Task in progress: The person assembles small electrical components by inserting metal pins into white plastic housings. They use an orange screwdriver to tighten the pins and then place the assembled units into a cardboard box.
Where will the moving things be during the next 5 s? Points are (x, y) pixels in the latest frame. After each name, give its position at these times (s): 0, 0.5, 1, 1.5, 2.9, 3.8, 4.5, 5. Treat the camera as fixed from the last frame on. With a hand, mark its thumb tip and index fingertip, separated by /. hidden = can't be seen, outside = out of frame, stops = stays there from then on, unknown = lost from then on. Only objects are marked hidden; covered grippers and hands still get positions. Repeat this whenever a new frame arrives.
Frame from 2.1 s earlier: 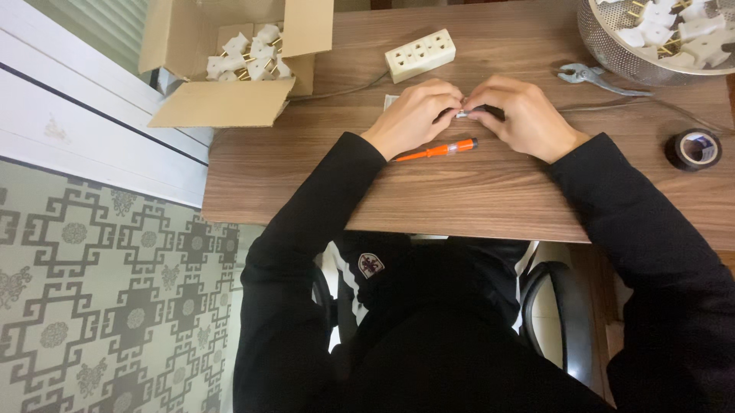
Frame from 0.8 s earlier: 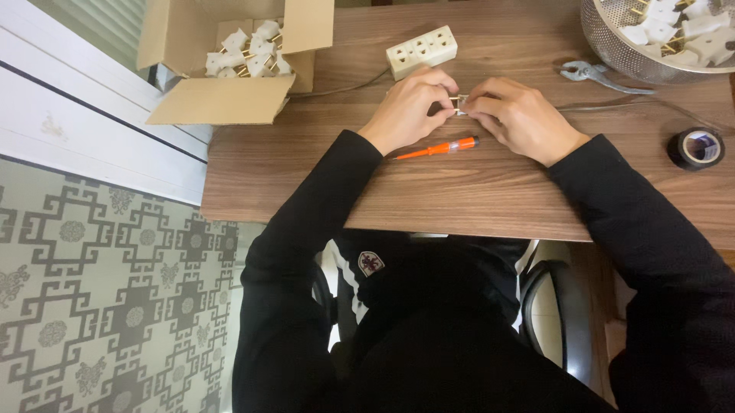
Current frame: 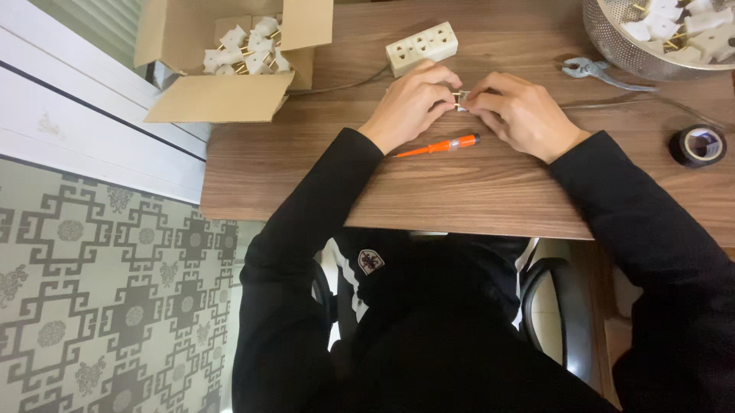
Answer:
white plug base with brass pins: (462, 101) (468, 104) (471, 102) (475, 101) stops
brown electrical cord: (599, 104) (605, 105) (608, 104) (608, 99) (627, 101) (622, 104) (624, 104) (634, 102)
left hand: (455, 104)/(449, 107) (461, 112)/(461, 108) (467, 118)/(470, 107) (466, 111)/(466, 106) (463, 108)/(464, 106) (463, 109)/(461, 105) (464, 110)/(469, 106) (462, 109)/(471, 105)
right hand: (475, 110)/(470, 110) (476, 113)/(468, 108) (483, 107)/(480, 101) (501, 100)/(476, 97) (477, 94)/(479, 93) (473, 96)/(477, 93) (474, 101)/(477, 97) (486, 101)/(493, 98)

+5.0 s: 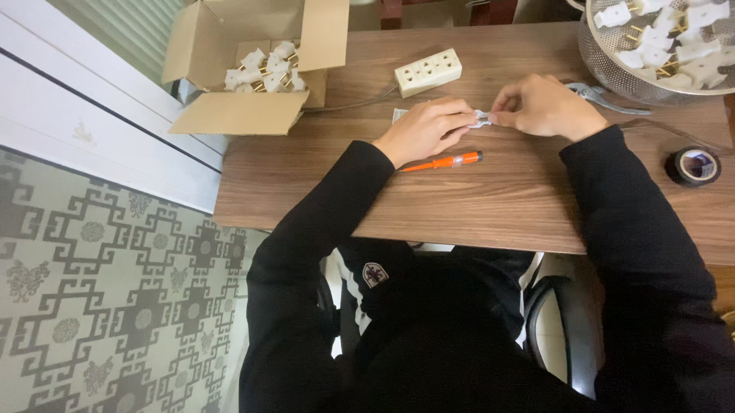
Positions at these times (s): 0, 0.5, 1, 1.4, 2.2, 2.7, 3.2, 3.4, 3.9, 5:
white plug base with brass pins: (480, 118) (481, 118) (475, 118) (467, 120) stops
white plastic plug cover: (400, 115) (400, 115) (400, 115) (400, 115) (400, 115) (400, 115) (400, 115) (400, 115) hidden (445, 99)
brown electrical cord: (629, 124) (617, 114) (606, 124) stops
left hand: (466, 128)/(474, 124) (469, 126)/(476, 123) (462, 127)/(473, 120) (459, 123)/(465, 125) (452, 128)/(451, 126) (456, 127)/(452, 127) (457, 130)/(448, 130) (455, 132)/(448, 132) (454, 122)/(454, 123) (444, 104)/(442, 92)
right hand: (489, 121)/(496, 119) (489, 119)/(493, 117) (493, 119)/(486, 119) (478, 122)/(469, 119) (478, 128)/(480, 128) (475, 125)/(478, 126) (475, 126)/(480, 130) (475, 125)/(481, 133) (482, 127)/(470, 126) (480, 130)/(479, 132)

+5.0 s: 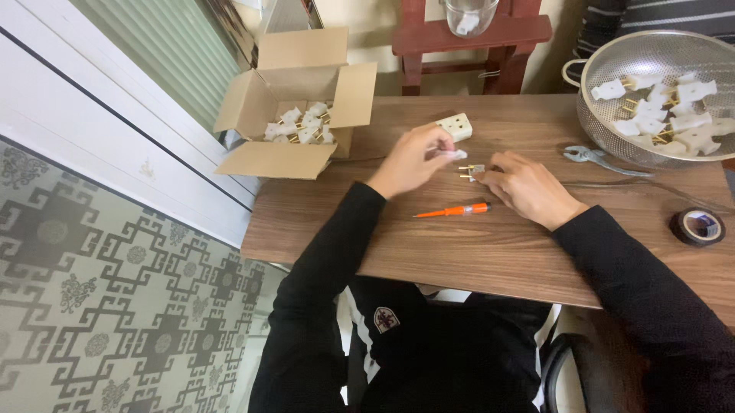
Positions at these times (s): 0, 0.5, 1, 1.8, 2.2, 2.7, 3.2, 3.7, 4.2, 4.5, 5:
white plastic plug cover: (455, 155) (477, 168) (468, 173) (468, 171) (466, 171) (470, 172) (474, 171) (479, 170) stops
left hand: (455, 159)/(453, 149) (472, 174)/(467, 172) (473, 186)/(472, 170) (473, 182)/(474, 165) (472, 181)/(474, 168) (469, 182)/(472, 169) (470, 182)/(473, 167) (471, 181)/(473, 165) (473, 183)/(479, 156) stops
right hand: (489, 184)/(488, 185) (485, 184)/(489, 188) (485, 185)/(486, 186) (489, 184)/(486, 183) (476, 177)/(482, 167) (476, 183)/(480, 166) (478, 183)/(481, 169) (482, 183)/(483, 167) stops

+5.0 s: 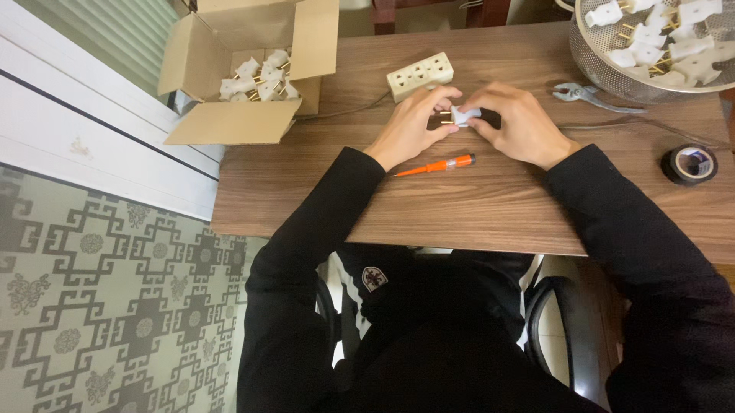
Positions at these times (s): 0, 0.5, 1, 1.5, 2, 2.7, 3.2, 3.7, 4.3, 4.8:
white plug base with brass pins: (462, 117) (461, 118) (462, 119) (460, 118) (461, 120) (466, 116) (463, 118) (459, 118) (464, 103) (467, 102)
left hand: (455, 132)/(460, 96) (453, 134)/(456, 109) (454, 132)/(454, 113) (453, 128)/(453, 120) (455, 126)/(471, 115) (458, 123)/(470, 111) (458, 128)/(468, 112) (454, 128)/(463, 109) (468, 118)/(463, 85) (466, 113)/(462, 92)
right hand: (469, 123)/(461, 111) (469, 124)/(467, 120) (470, 122)/(463, 118) (474, 122)/(467, 117) (481, 123)/(474, 114) (479, 117)/(472, 111) (471, 122)/(468, 110) (477, 119)/(469, 114) (466, 109)/(464, 92) (473, 107)/(466, 91)

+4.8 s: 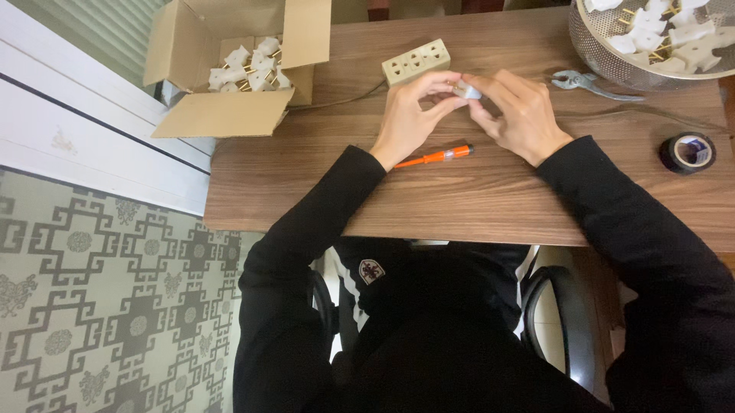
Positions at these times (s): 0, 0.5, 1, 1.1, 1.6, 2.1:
white plug base with brass pins: (466, 91) (462, 87) (468, 93) (467, 96) (458, 85) (436, 64)
white plastic plug cover: (469, 91) (463, 86) (470, 91) (469, 94) (461, 84) (439, 64)
brown electrical cord: (596, 112) (592, 112) (592, 105) (593, 104) (592, 102) (575, 99)
left hand: (465, 102)/(461, 80) (465, 101)/(461, 65) (460, 103)/(466, 69) (460, 103)/(470, 75) (456, 89)/(457, 69) (432, 62)/(430, 42)
right hand: (472, 95)/(466, 78) (466, 95)/(461, 73) (470, 101)/(470, 81) (471, 100)/(469, 89) (474, 91)/(474, 92) (450, 99)/(463, 94)

